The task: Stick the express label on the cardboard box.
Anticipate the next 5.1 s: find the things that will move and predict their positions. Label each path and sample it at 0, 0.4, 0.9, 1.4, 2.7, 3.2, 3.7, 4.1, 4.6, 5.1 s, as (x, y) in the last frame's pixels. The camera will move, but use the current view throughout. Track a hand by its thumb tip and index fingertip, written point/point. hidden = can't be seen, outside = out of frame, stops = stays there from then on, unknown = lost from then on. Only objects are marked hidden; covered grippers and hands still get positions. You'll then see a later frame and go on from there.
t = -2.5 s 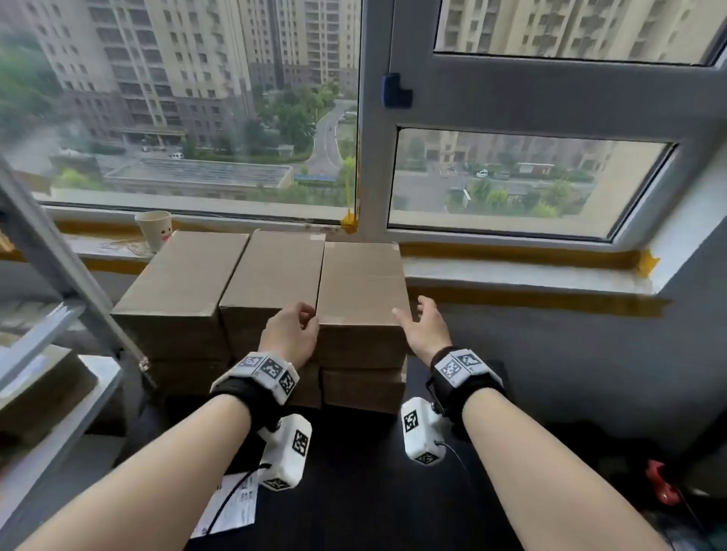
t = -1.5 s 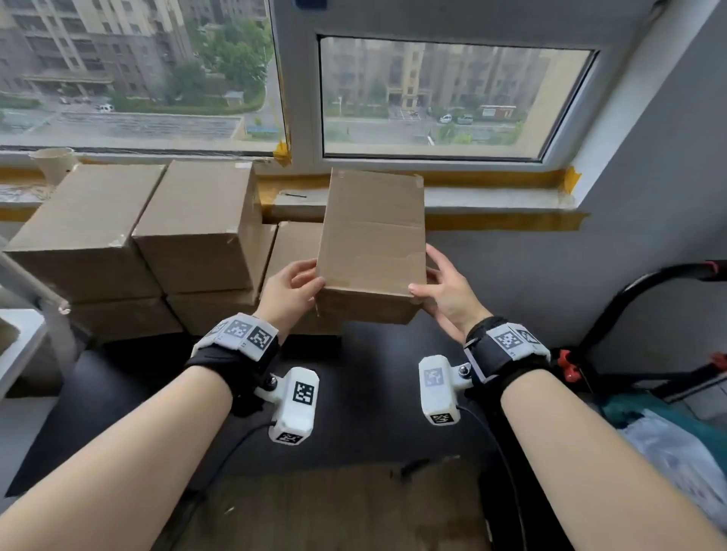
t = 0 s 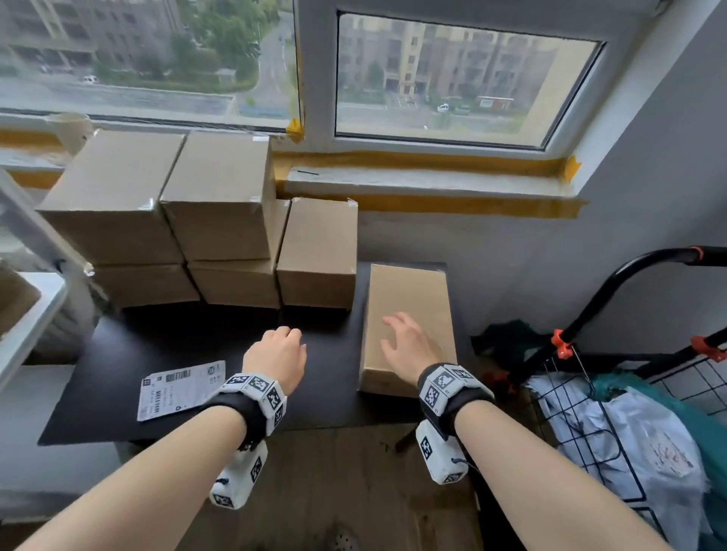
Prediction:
white printed express label: (182, 390) (182, 390) (182, 390) (183, 388) (186, 348) (230, 310) (237, 303) (239, 305) (284, 304) (329, 302)
translucent label backing paper: hidden hidden hidden hidden hidden hidden hidden hidden (254, 305) (260, 341)
left hand: (304, 339)/(298, 335) (188, 388)/(181, 386) (130, 419)/(135, 387) (140, 433)/(143, 406) (166, 319)/(178, 321) (223, 283)/(226, 289) (246, 274)/(246, 279) (247, 286)/(246, 286) (230, 301)/(234, 302) (230, 339)/(233, 339)
right hand: (383, 337)/(382, 316) (237, 365)/(237, 345) (168, 409)/(171, 380) (166, 406)/(172, 381) (180, 320)/(183, 316) (242, 290)/(246, 293) (243, 290)/(245, 283) (244, 290)/(246, 284) (303, 293)/(302, 292) (346, 287)/(340, 289)

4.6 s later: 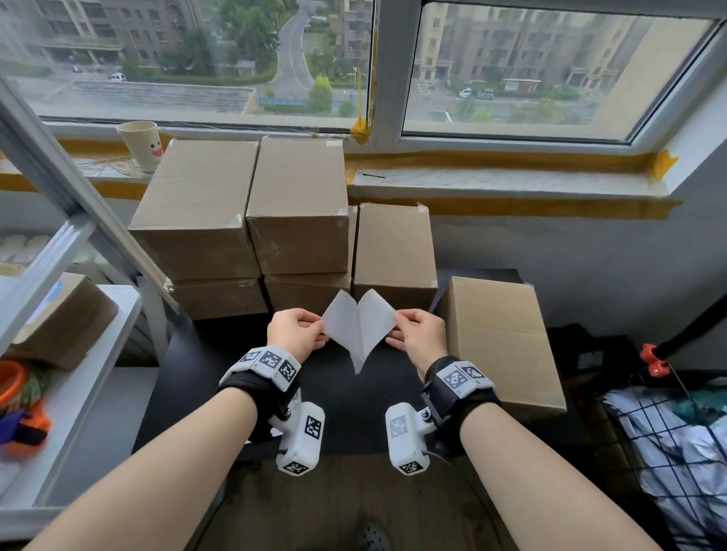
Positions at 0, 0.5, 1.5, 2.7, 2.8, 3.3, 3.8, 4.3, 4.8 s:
white printed express label: (374, 324) (419, 321) (394, 310) (506, 343) stops
translucent label backing paper: (343, 325) (341, 359) (362, 356) stops
left hand: (319, 321)/(323, 322) (311, 356)/(315, 357) (393, 338)/(391, 322) (481, 333)/(473, 315) (478, 327)/(477, 317) (492, 351)/(485, 316) (493, 363)/(487, 318) (493, 367)/(481, 314) (492, 377)/(488, 321)
right hand: (396, 314)/(393, 312) (439, 306)/(433, 309) (401, 311)/(388, 322) (515, 335)/(520, 345) (515, 334)/(522, 345) (514, 333)/(519, 343) (518, 334)/(520, 342) (501, 336)/(494, 312) (503, 334)/(507, 307)

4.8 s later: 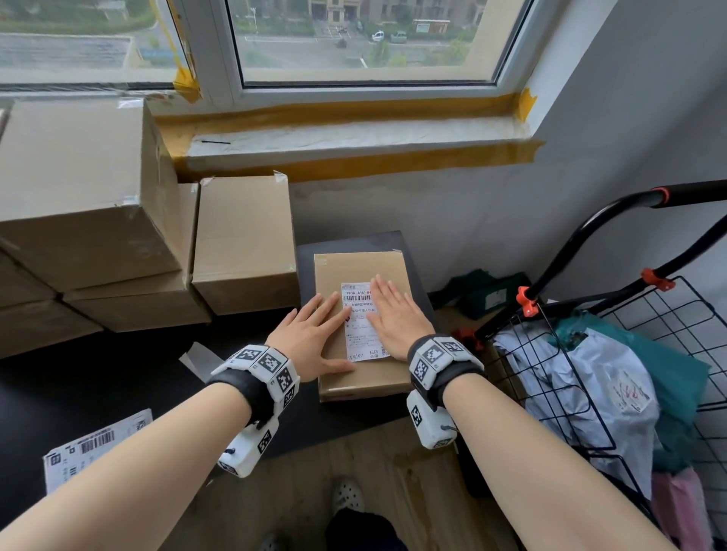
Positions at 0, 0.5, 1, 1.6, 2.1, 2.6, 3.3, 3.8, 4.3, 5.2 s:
brown cardboard box: (363, 324) (363, 324) (363, 324) (363, 324) (363, 324) (363, 324) (363, 324) (363, 324) (366, 331) (369, 231)
white printed express label: (363, 320) (363, 320) (363, 320) (363, 320) (363, 320) (363, 320) (363, 320) (363, 320) (368, 326) (369, 222)
left hand: (355, 363)/(350, 301) (357, 363)/(344, 300) (356, 382)/(344, 315) (351, 395)/(361, 342) (348, 395)/(359, 357) (348, 398)/(352, 364) (341, 394)/(353, 355) (345, 396)/(338, 327) (339, 395)/(325, 326) (343, 271)/(327, 238)
right hand: (367, 311)/(373, 280) (354, 348)/(354, 311) (347, 373)/(354, 334) (386, 388)/(392, 351) (396, 387)/(397, 353) (356, 399)/(359, 357) (360, 312)/(357, 284) (349, 371)/(340, 336) (403, 376)/(420, 330) (412, 259)/(413, 238)

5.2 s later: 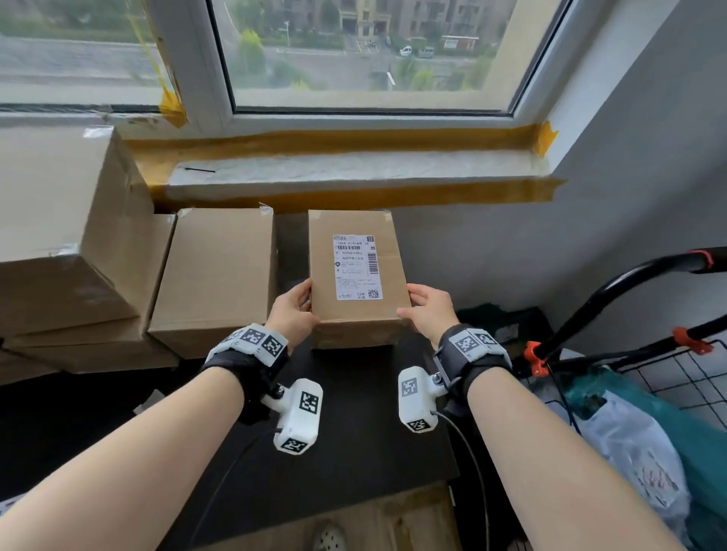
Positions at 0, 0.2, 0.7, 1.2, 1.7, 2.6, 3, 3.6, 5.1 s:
brown cardboard box: (216, 279) (216, 279) (216, 279) (216, 279) (224, 279) (269, 355) (277, 358) stops
white printed express label: (18, 523) (18, 523) (18, 523) (18, 523) (18, 523) (18, 523) (18, 523) (18, 523) outside
left hand: (321, 323)/(309, 282) (329, 321)/(318, 280) (301, 314)/(304, 281) (164, 358)/(178, 317) (174, 354)/(184, 312) (215, 435)/(207, 408) (125, 471)/(138, 437) outside outside
right hand: (401, 314)/(406, 287) (408, 311)/(413, 284) (374, 294)/(388, 265) (253, 327)/(263, 297) (246, 313)/(277, 282) (304, 407)/(320, 358) (234, 420)/(248, 382) outside/(36, 509) outside

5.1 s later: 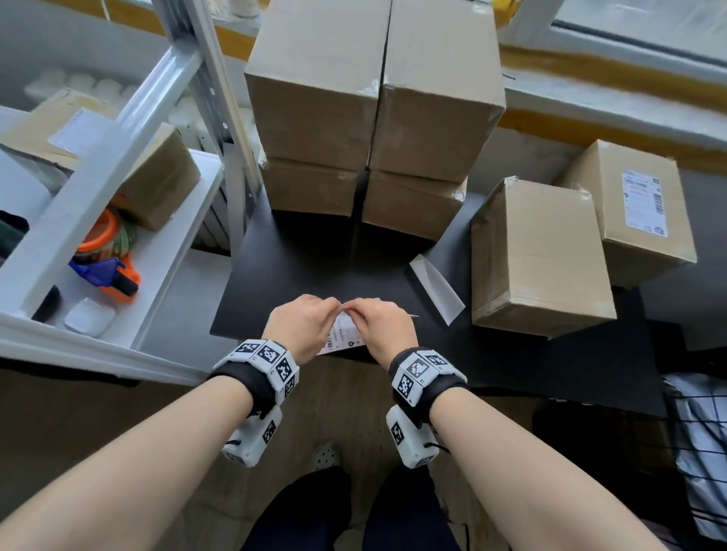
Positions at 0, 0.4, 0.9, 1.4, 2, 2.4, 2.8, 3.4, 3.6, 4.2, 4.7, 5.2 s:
white printed express label: (344, 329) (390, 276) (406, 257) (401, 269) (410, 273) (443, 256) (455, 259) (459, 260) (489, 248) (569, 248) (572, 244) (567, 249)
translucent label backing paper: hidden hidden hidden hidden (389, 276) (371, 288) (346, 304) hidden hidden hidden (336, 291) (336, 291)
left hand: (340, 310)/(336, 312) (366, 241)/(357, 244) (405, 229)/(407, 249) (395, 242)/(399, 257) (371, 269)/(375, 278) (329, 289)/(336, 297) (331, 275)/(331, 290) (459, 252)/(458, 245) (495, 260)/(486, 244) (556, 220)/(558, 220) (553, 234)/(552, 225) (545, 234)/(533, 215)
right hand: (347, 307)/(343, 305) (393, 251)/(389, 249) (409, 247)/(398, 238) (396, 256)/(392, 250) (429, 240)/(427, 248) (477, 223)/(470, 228) (486, 232)/(479, 240) (485, 232)/(469, 246) (506, 231)/(481, 245) (591, 246)/(591, 246) (588, 243)/(583, 249) (578, 240)/(585, 251)

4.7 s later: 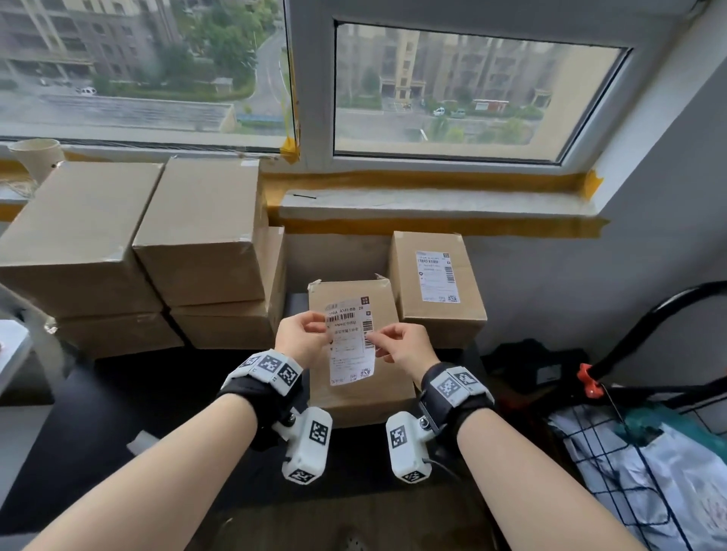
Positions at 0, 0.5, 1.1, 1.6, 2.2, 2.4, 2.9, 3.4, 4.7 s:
left hand: (334, 334)/(333, 325) (339, 331)/(323, 317) (341, 330)/(325, 322) (335, 373)/(321, 323) (335, 391)/(321, 326) (335, 388)/(321, 326) (335, 390)/(321, 327) (334, 394)/(321, 326) (309, 377)/(305, 350)
right hand: (368, 333)/(373, 337) (371, 329)/(378, 338) (373, 330)/(381, 332) (339, 332)/(341, 308) (356, 351)/(359, 324) (335, 367)/(340, 338) (333, 400)/(338, 369) (375, 398)/(374, 368) (397, 379)/(398, 350)

